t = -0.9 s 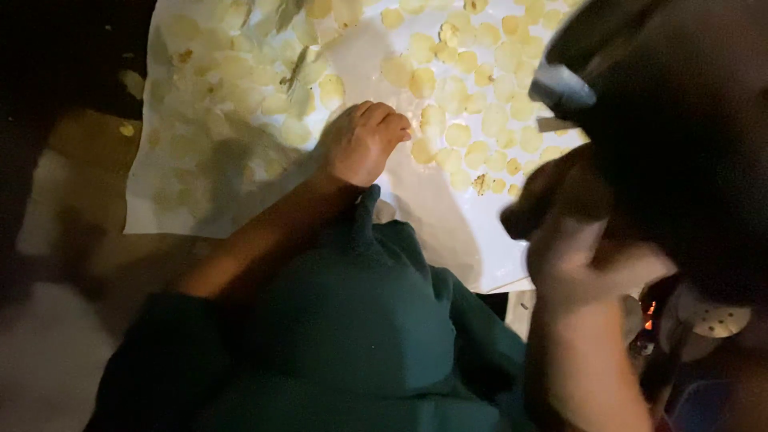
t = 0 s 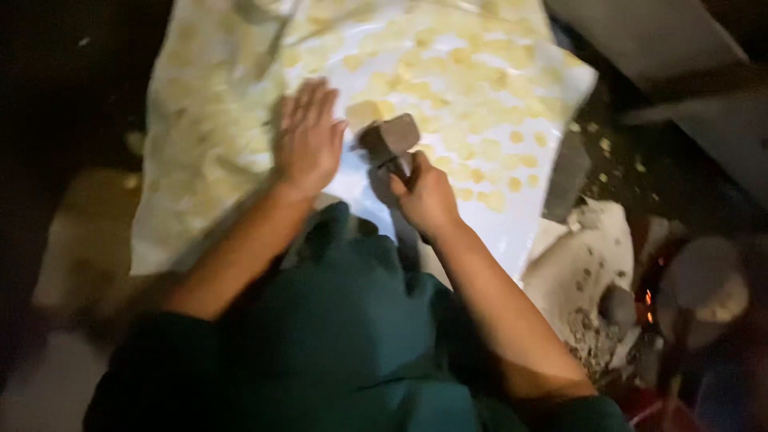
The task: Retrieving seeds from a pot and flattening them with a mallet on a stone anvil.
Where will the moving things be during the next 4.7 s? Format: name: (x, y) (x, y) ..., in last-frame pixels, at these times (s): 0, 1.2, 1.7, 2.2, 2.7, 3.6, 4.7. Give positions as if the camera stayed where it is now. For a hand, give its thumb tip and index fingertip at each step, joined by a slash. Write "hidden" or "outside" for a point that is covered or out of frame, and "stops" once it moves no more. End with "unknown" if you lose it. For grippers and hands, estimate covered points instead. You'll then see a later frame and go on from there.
dark brown mallet: (392, 149) (602, 168) stops
perforated metal skimmer ladle: (690, 324) (690, 324) (690, 324) (672, 328) (655, 341) (657, 342) (660, 346)
dark seeds in roasting sand: hidden hidden (687, 309) (687, 309) (702, 322) (713, 331) (717, 332)
left hand: (346, 126)/(338, 92) (394, 132)/(394, 79) (537, 257)/(545, 247) (562, 309)/(582, 291) (556, 301)/(579, 279) stops
right hand: (397, 180)/(416, 169) (607, 241)/(623, 234) (545, 317)/(555, 309) (618, 376)/(627, 372) (627, 396)/(626, 381) (639, 402)/(631, 381) (646, 401)/(633, 386)

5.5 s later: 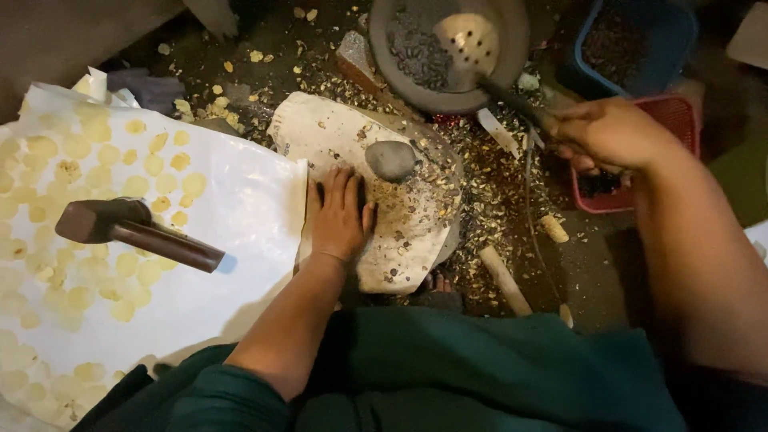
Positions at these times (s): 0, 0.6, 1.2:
perforated metal skimmer ladle: (492, 86) (469, 69) (466, 73)
dark seeds in roasting sand: (419, 55) (432, 27) (440, 29)
right hand: (555, 127)/(549, 121) (532, 134)/(515, 120) (524, 134)/(512, 116)

